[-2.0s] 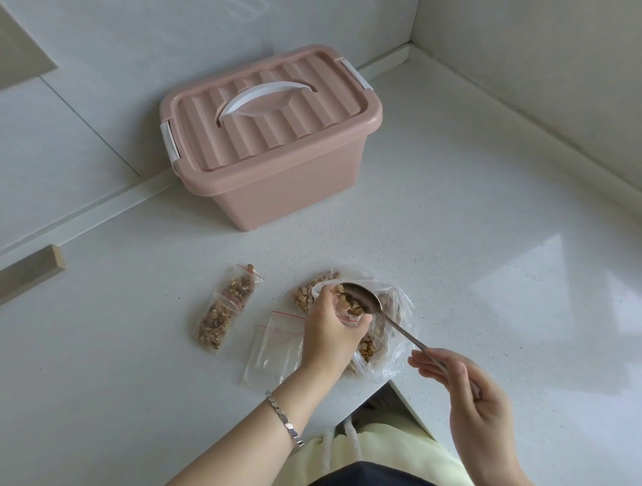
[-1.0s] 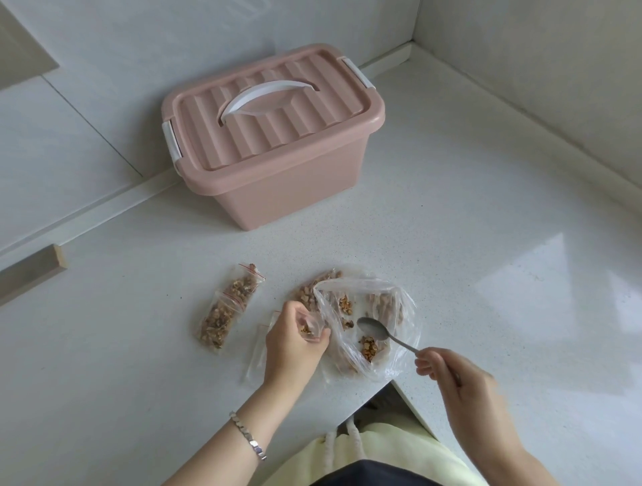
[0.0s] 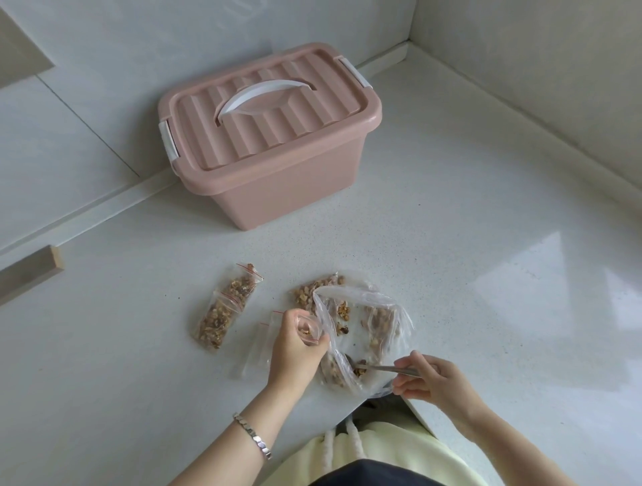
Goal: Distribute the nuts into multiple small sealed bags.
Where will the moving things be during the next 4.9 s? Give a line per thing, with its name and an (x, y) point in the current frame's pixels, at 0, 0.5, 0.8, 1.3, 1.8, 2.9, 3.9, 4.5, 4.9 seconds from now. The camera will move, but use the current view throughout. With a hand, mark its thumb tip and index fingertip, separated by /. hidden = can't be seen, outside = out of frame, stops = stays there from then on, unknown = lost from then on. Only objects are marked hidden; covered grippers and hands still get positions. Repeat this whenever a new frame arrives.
metal spoon: (386, 369) (403, 344) (408, 324) (394, 336) (388, 333) (392, 326) (407, 330) (380, 341) (385, 338)
small zip bag with red seal: (308, 330) (311, 332) (330, 327) (337, 323) (336, 329) (312, 334) (328, 331) (327, 338) (212, 337)
left hand: (328, 332)/(314, 316) (339, 333)/(321, 317) (356, 328)/(335, 314) (362, 325)/(341, 304) (362, 330)/(342, 311) (334, 339)/(314, 311) (355, 331)/(336, 318) (346, 335)/(329, 320) (230, 335)/(207, 331)
right hand: (411, 354)/(394, 370) (451, 340)/(425, 350) (475, 325)/(433, 333) (452, 351)/(411, 342) (424, 335)/(401, 344) (418, 334)/(401, 337) (478, 340)/(431, 340) (422, 340)/(393, 351) (436, 334)/(401, 336)

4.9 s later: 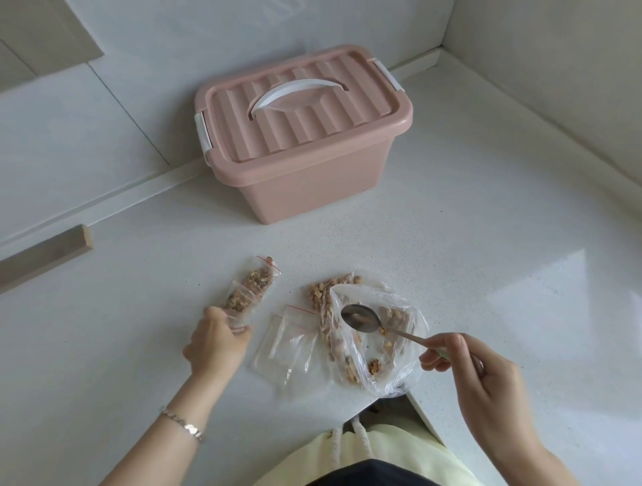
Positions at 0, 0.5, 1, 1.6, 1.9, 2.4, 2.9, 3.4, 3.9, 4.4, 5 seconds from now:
metal spoon: (406, 337) (404, 339) (432, 347) (429, 370) (429, 372) (433, 373) (426, 353) (431, 356) (414, 336) (424, 329) (422, 325)
small zip bag with red seal: (233, 323) (223, 341) stops
small zip bag with red seal: (292, 349) (292, 349) (319, 332) (372, 327) (372, 328) (372, 334) (373, 329) (380, 318) (375, 325) (369, 325) (344, 317)
left hand: (246, 324)/(224, 319) (300, 332)/(279, 316) (311, 319)/(314, 322) (389, 336)/(382, 333) (394, 322)/(384, 331) (376, 329)/(382, 343) (360, 331)/(348, 345) (410, 348)/(383, 270) (397, 337)/(383, 289) (385, 326)/(364, 310) (360, 321)/(344, 313)
right hand: (460, 336)/(421, 337) (448, 337)/(423, 351) (432, 305)/(410, 333) (374, 313)/(375, 322) (376, 307)/(366, 326) (372, 329)/(367, 327) (383, 325)/(380, 335) (374, 312)/(374, 319) (364, 322)/(369, 320) (381, 305)/(383, 313) (441, 324)/(423, 330)

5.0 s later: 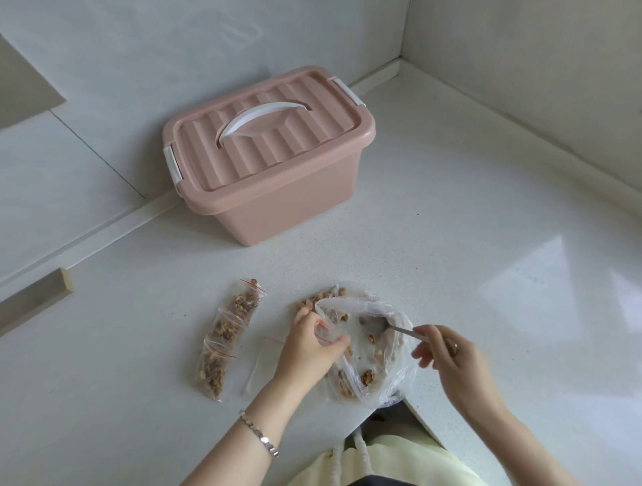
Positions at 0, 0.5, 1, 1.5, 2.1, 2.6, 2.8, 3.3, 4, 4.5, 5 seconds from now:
metal spoon: (406, 332) (381, 341) (411, 350) (413, 337) (402, 352) (394, 325) (382, 318) (379, 331) (406, 345) (406, 344) (400, 351)
small zip bag with red seal: (329, 333) (324, 327) (320, 340) (346, 329) (348, 332) (314, 340) (318, 340) (323, 335) (318, 345) (344, 339) (342, 337)
left hand: (348, 334)/(331, 328) (345, 332)/(332, 327) (350, 343)/(325, 328) (378, 330)/(348, 321) (377, 332)/(350, 320) (340, 337)/(315, 328) (341, 337)/(319, 328) (347, 339)/(327, 329) (347, 346)/(324, 329) (372, 342)/(339, 321) (366, 337)/(338, 324)
right hand: (425, 329)/(408, 337) (395, 330)/(376, 338) (449, 341)/(421, 351) (471, 334)/(428, 341) (442, 367)/(417, 360) (407, 331)/(393, 329) (391, 323)/(377, 320) (397, 328)/(379, 333) (440, 340)/(414, 346) (468, 354)/(421, 348) (443, 366)/(413, 356)

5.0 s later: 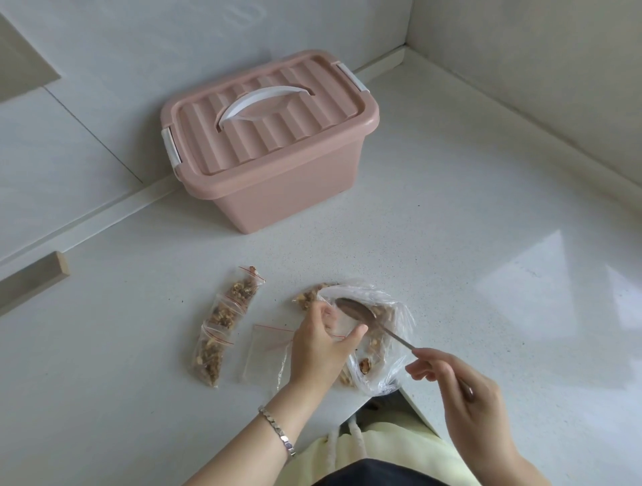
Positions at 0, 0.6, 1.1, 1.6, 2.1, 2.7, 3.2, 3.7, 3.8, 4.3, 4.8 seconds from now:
metal spoon: (398, 339) (398, 349) (390, 353) (389, 353) (386, 336) (400, 345) (401, 327) (382, 338) (383, 338) (387, 338) (394, 367)
small zip bag with red seal: (340, 325) (324, 333) (318, 336) (316, 333) (316, 333) (310, 338) (326, 329) (331, 321) (330, 321) (318, 347) (321, 351)
left hand: (364, 325)/(336, 312) (340, 335)/(320, 328) (329, 338)/(317, 330) (328, 340)/(319, 331) (327, 341)/(320, 328) (336, 340)/(314, 323) (350, 335)/(324, 319) (360, 318)/(331, 300) (357, 318)/(328, 302) (337, 344)/(316, 339) (336, 347)/(318, 341)
right hand: (442, 353)/(411, 343) (413, 349)/(396, 359) (408, 348)/(390, 363) (416, 344)/(393, 352) (410, 330)/(388, 335) (439, 340)/(414, 346) (453, 326)/(417, 334) (427, 350)/(394, 343) (430, 354)/(399, 343) (404, 351)/(392, 351) (417, 352)/(401, 370)

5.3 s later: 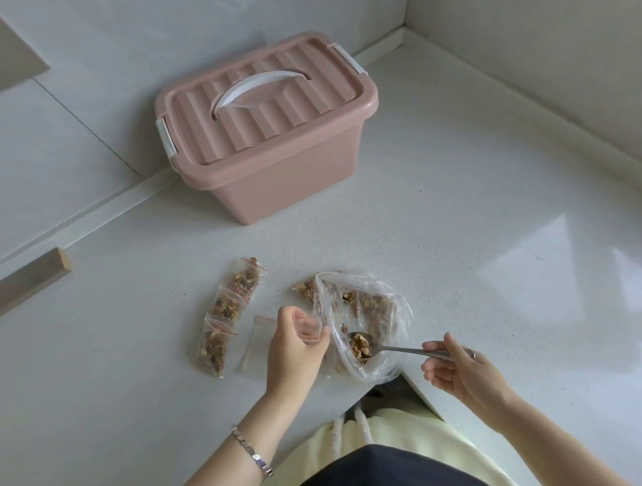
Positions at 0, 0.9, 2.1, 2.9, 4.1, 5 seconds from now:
metal spoon: (406, 351) (388, 329) (391, 358) (406, 326) (395, 348) (399, 343)
small zip bag with red seal: (309, 329) (337, 317) (322, 339) (309, 336) (328, 350) (311, 342)
left hand: (329, 327)/(310, 317) (361, 316)/(341, 299) (330, 342)/(320, 333) (332, 334)/(312, 322) (349, 353)/(323, 340) (322, 342)/(308, 330)
right hand: (442, 334)/(418, 349) (443, 340)/(405, 336) (418, 344)/(400, 360) (451, 317)/(420, 330) (411, 341)/(400, 356) (437, 324)/(414, 341)

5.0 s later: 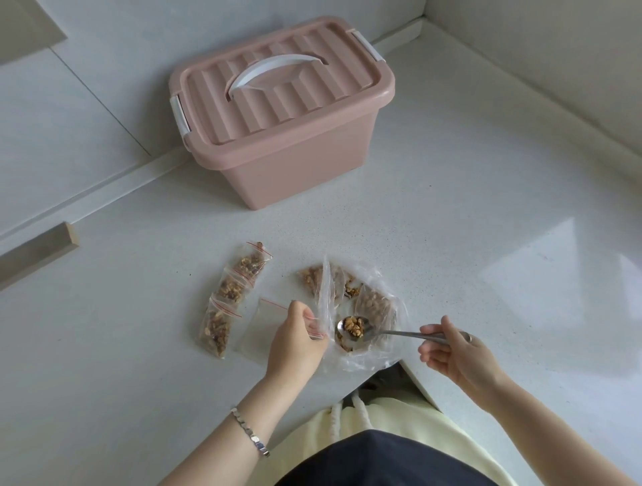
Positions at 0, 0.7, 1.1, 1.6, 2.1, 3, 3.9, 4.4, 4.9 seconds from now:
metal spoon: (401, 334) (368, 316) (381, 308) (363, 317) (416, 276) (389, 269) (421, 238) (390, 202) (476, 279)
large clear plastic bag of nuts: (356, 313) (356, 313) (356, 313) (356, 313) (356, 313) (366, 322) (358, 283) (357, 270) (373, 269)
small zip bag with red seal: (315, 328) (320, 311) (277, 321) (225, 346) (210, 339) stops
left hand: (325, 328)/(312, 316) (339, 315)/(321, 295) (292, 313)/(273, 304) (250, 348)/(208, 318) (328, 277)/(294, 257) (326, 278)/(324, 280) (311, 225)/(320, 220) (358, 268)/(319, 233) (323, 258)/(328, 259)
right hand: (441, 317)/(417, 332) (396, 313)/(371, 331) (418, 314)/(387, 311) (404, 316)/(375, 318) (396, 264)/(393, 285) (373, 265)/(364, 262) (397, 237)/(391, 236) (375, 208)/(370, 216) (430, 230)/(437, 234)

